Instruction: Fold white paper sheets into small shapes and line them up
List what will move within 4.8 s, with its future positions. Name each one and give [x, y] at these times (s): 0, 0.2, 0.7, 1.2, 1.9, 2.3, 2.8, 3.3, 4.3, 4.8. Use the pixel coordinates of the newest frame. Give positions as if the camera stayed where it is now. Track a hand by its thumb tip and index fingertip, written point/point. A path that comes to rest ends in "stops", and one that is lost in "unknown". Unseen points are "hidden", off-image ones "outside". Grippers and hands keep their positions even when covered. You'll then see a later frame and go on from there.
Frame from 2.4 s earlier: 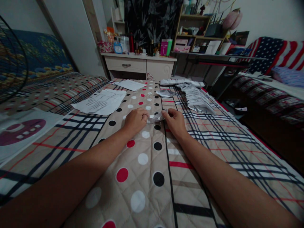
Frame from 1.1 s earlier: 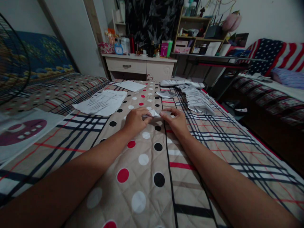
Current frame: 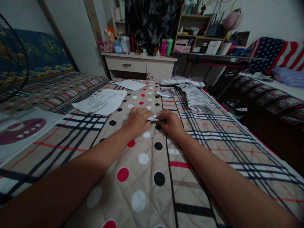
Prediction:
small folded white paper boat: [155, 118] [155, 118] [154, 117] [153, 114] [156, 113] [156, 113] [156, 111] [159, 110] [151, 111] [153, 110]
left hand: [150, 120]/[154, 115] [151, 121]/[153, 120] [153, 119]/[151, 115] [152, 117]/[152, 111] [155, 116]/[153, 113] [155, 115]/[152, 112] [150, 106]/[147, 104] [153, 110]/[148, 110] [155, 114]/[150, 114] [148, 103]/[150, 112]
right hand: [158, 122]/[156, 118] [157, 121]/[155, 121] [156, 119]/[158, 119] [157, 118]/[158, 117] [159, 114]/[164, 107] [159, 114]/[163, 117] [164, 109]/[167, 117] [167, 104]/[166, 112] [158, 112]/[162, 114] [157, 114]/[162, 115]

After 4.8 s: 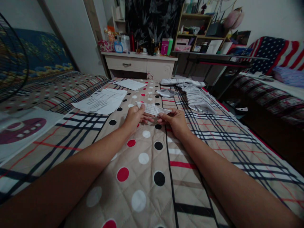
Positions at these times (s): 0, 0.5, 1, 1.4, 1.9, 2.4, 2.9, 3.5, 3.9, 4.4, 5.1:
small folded white paper boat: [153, 110] [154, 112] [156, 111] [154, 111] [155, 117] [157, 115] [158, 115] [171, 102] [170, 98] [185, 112] [167, 97]
left hand: [148, 103]/[150, 111] [158, 115]/[155, 116] [148, 101]/[154, 111] [154, 109]/[152, 106] [147, 114]/[151, 110] [144, 116]/[149, 112] [150, 112]/[150, 111] [148, 111]/[149, 114] [148, 112]/[150, 114] stops
right hand: [157, 114]/[162, 115] [157, 116]/[164, 109] [160, 114]/[163, 114] [158, 113]/[156, 113] [163, 116]/[161, 115] [169, 114]/[167, 113] [167, 115]/[166, 115] [179, 104]/[179, 105] [179, 100]/[179, 101] [194, 110]/[195, 111] [178, 94]/[178, 94]

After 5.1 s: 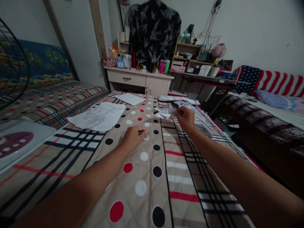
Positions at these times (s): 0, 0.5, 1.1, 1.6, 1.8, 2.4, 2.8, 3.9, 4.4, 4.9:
white paper sheet with printed text: [99, 117] [99, 117] [99, 117] [99, 117] [99, 117] [100, 115] [105, 111] [159, 134] [154, 128] [152, 125]
left hand: [148, 132]/[149, 134] [148, 132]/[150, 134] [148, 133]/[150, 135] [148, 132]/[149, 133] [139, 125]/[142, 123] [99, 127]/[101, 116] [106, 114]/[108, 111] [134, 129]/[141, 121] [146, 136]/[148, 135] [143, 130]/[137, 115]
right hand: [176, 113]/[176, 113] [172, 110]/[172, 111] [174, 111]/[172, 109] [167, 117]/[164, 112] [162, 123]/[160, 120] [160, 124]/[159, 124] [160, 127]/[158, 124] [167, 132]/[166, 130] [160, 133]/[159, 131] [162, 130]/[167, 122]

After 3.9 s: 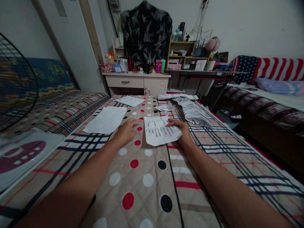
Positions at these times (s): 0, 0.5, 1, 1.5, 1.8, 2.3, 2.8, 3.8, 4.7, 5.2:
white paper sheet with printed text: [161, 130] [155, 125] [153, 123] [155, 128] [153, 131] [149, 124] [148, 122] [153, 122] stops
left hand: [137, 129]/[143, 120] [148, 134]/[150, 133] [145, 128]/[138, 115] [150, 125]/[147, 123] [147, 121]/[145, 126] [139, 117]/[137, 123] [141, 122]/[138, 116] [149, 129]/[146, 129] [147, 133]/[152, 132] [154, 134]/[153, 133]
right hand: [168, 128]/[167, 126] [161, 130]/[160, 127] [163, 127]/[168, 119] [160, 125]/[161, 122] [160, 122]/[162, 129] [161, 124]/[162, 123] [160, 130]/[155, 123] [159, 130]/[161, 127] [164, 132]/[159, 127] [158, 128]/[156, 128]

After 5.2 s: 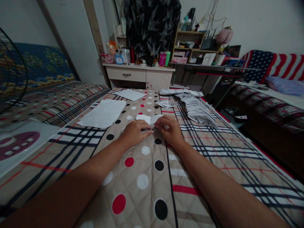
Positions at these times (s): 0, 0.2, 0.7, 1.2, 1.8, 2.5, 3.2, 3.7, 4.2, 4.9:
left hand: [153, 131]/[152, 130] [150, 130]/[150, 131] [146, 128]/[152, 122] [142, 127]/[151, 128] [148, 128]/[150, 113] [150, 123]/[148, 112] [149, 123]/[146, 123] [148, 125]/[143, 107] [146, 119]/[143, 110] [145, 125]/[145, 125]
right hand: [158, 125]/[155, 125] [162, 123]/[161, 119] [158, 128]/[154, 128] [157, 128]/[155, 125] [157, 126]/[158, 113] [157, 123]/[159, 116] [159, 122]/[160, 120] [157, 124]/[159, 117] [157, 122]/[160, 120] [159, 124]/[158, 123]

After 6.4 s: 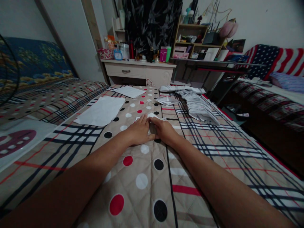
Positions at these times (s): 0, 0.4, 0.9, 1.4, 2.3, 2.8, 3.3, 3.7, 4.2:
white paper sheet with printed text: [153, 117] [148, 118] [150, 118] [151, 118] [154, 122] [159, 119] [159, 122] [158, 121] [154, 117]
left hand: [158, 137]/[151, 119] [148, 128]/[136, 118] [145, 122]/[146, 116] [141, 118]/[146, 115] [148, 120]/[154, 108] [147, 120]/[156, 120] [150, 121]/[155, 123] [147, 121]/[152, 122] [155, 125]/[152, 123]
right hand: [154, 126]/[147, 120] [159, 124]/[157, 121] [159, 124]/[157, 121] [162, 120]/[159, 120] [154, 122]/[154, 124] [161, 116]/[160, 117] [156, 122]/[156, 115] [161, 119]/[159, 116] [158, 116]/[159, 120]

